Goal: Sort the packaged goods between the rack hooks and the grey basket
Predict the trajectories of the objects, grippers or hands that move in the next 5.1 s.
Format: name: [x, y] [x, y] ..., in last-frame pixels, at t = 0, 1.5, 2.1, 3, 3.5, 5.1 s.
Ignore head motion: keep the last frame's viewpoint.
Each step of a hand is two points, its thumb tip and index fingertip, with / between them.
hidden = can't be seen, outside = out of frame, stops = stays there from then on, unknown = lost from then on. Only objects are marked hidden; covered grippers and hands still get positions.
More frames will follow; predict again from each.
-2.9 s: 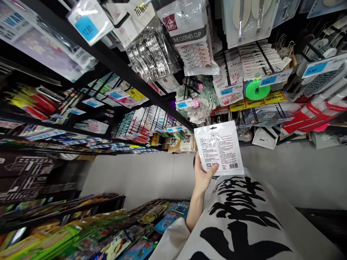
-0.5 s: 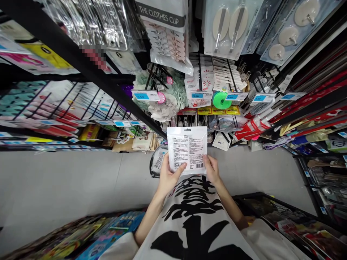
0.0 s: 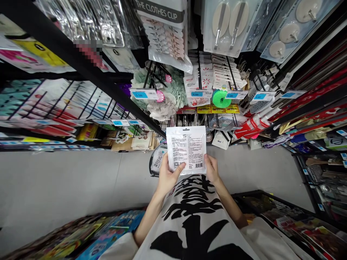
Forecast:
white packet with red lettering: [187, 150] [189, 147] [193, 145] [196, 144] [193, 142] [190, 146]
left hand: [184, 162]/[175, 150] [180, 158]/[167, 145] [182, 158]/[172, 146] [194, 164]/[196, 156] [190, 162]/[195, 154] [196, 158]/[195, 151]
right hand: [205, 154]/[199, 163] [203, 152]/[201, 161] [207, 151]/[206, 161] [208, 150]/[204, 156] [204, 150]/[198, 154] [199, 135]/[197, 134]

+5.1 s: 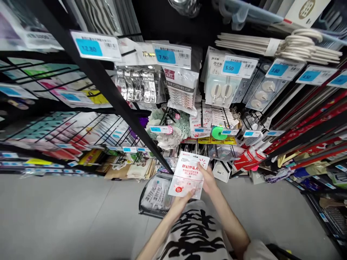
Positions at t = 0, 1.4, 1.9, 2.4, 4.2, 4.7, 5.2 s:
white packet with red lettering: [189, 176] [199, 132] [197, 126] stops
lilac and white WARM packet: hidden hidden hidden hidden [175, 195] [161, 197] [106, 207]
left hand: [194, 189]/[193, 181] [181, 190]/[183, 188] [169, 195]/[172, 194] [147, 206]/[152, 203] [148, 255]/[151, 258] [144, 233]/[144, 222] [100, 223]/[108, 215]
right hand: [198, 164]/[196, 163] [205, 131]/[205, 129] [202, 120]/[202, 120] [203, 137]/[211, 132] [173, 200]/[174, 198] [163, 200]/[170, 198] [121, 198]/[130, 191]

